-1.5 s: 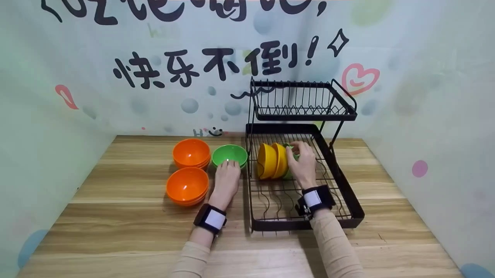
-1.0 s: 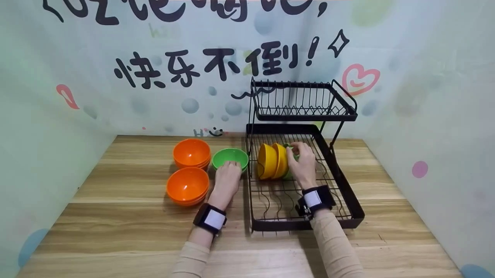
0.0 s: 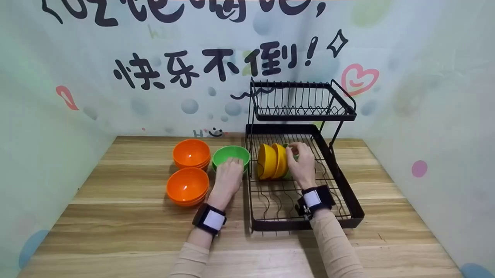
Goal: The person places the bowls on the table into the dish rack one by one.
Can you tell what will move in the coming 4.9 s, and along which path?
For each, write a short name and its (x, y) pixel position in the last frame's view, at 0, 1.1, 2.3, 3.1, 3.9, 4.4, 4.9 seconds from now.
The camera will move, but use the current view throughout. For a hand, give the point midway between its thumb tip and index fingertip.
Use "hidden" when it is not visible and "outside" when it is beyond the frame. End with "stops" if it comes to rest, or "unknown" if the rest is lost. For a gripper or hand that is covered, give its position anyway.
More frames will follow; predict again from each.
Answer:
green bowl: (231, 157) (256, 147) (272, 151) (276, 150) (298, 142) (303, 141) (311, 140)
left hand: (238, 162) (257, 159) (274, 166) (275, 166) (255, 163) (250, 170) (250, 171)
right hand: (286, 142) (282, 140) (287, 137) (290, 136) (313, 131) (318, 130) (325, 126)

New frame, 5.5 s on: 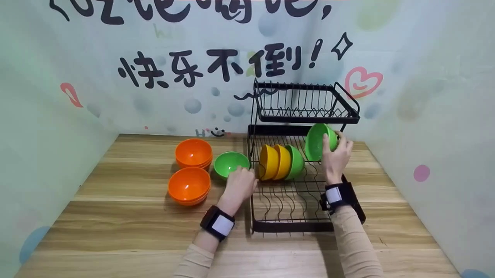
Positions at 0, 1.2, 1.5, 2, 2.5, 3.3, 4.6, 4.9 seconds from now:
green bowl: (319, 142) (315, 151) (314, 151) (312, 153) (309, 157) (306, 160) (305, 162) (303, 162)
right hand: (329, 129) (318, 136) (318, 137) (315, 138) (310, 142) stops

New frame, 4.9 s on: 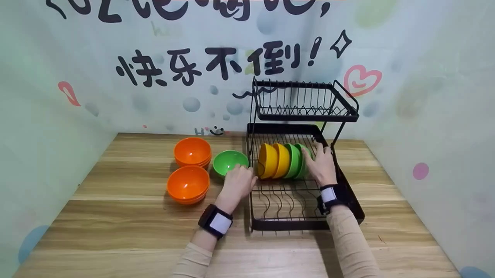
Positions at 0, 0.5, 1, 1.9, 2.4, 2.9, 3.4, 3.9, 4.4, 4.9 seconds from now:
green bowl: (230, 164) (230, 163) (231, 163) (230, 163) (234, 154) (244, 147) (257, 145) (269, 149) (275, 151) (277, 152)
left hand: (251, 170) (241, 165) (237, 169) (237, 169) (239, 163) (247, 157) (257, 159) (267, 162) (274, 166) (276, 167)
right hand: (306, 140) (307, 137) (307, 137) (307, 137) (304, 136) (297, 138) (288, 138) (283, 137) (285, 136) (288, 135)

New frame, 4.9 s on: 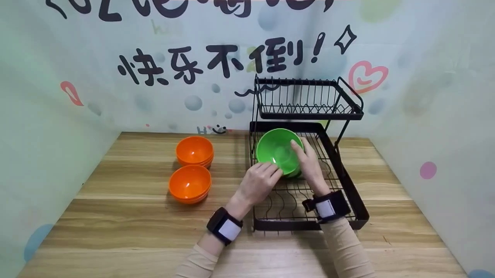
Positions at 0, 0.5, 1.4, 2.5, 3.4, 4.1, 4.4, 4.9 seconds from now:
green bowl: (279, 151) (283, 152) (309, 142) (330, 143) (331, 147) (328, 151) (327, 154) (324, 157)
left hand: (278, 167) (278, 165) (256, 170) (253, 174) stops
right hand: (290, 134) (295, 133) (324, 127) (342, 128) (338, 131) (332, 134) (328, 137) (324, 142)

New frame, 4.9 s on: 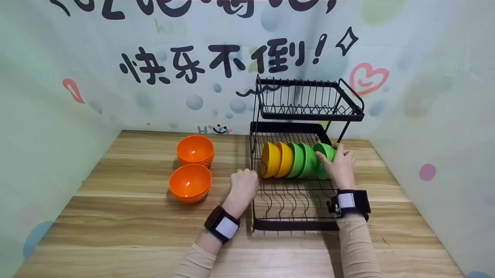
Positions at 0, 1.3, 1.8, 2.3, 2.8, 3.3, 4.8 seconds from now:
left hand: (253, 173) (253, 173) (253, 173) (252, 172) (227, 163) (211, 168) (216, 165)
right hand: (324, 143) (320, 145) (320, 145) (317, 141) (314, 140) stops

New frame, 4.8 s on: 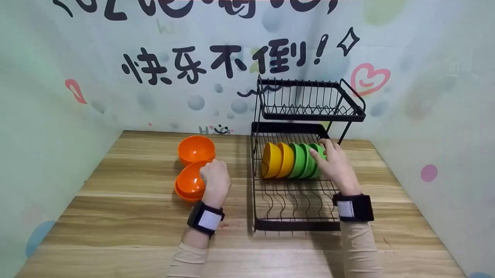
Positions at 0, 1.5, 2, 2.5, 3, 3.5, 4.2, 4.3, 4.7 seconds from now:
orange bowl: (194, 178) (259, 151) (274, 154) (280, 156) (282, 157) (283, 160) (281, 170) (280, 171) (279, 182)
left hand: (218, 165) (260, 164) (272, 170) (278, 172) (281, 173) (275, 173) (256, 175) stops
right hand: (313, 139) (300, 139) (292, 139) (289, 140) (289, 140) (289, 141) (282, 149) (281, 151) (276, 160)

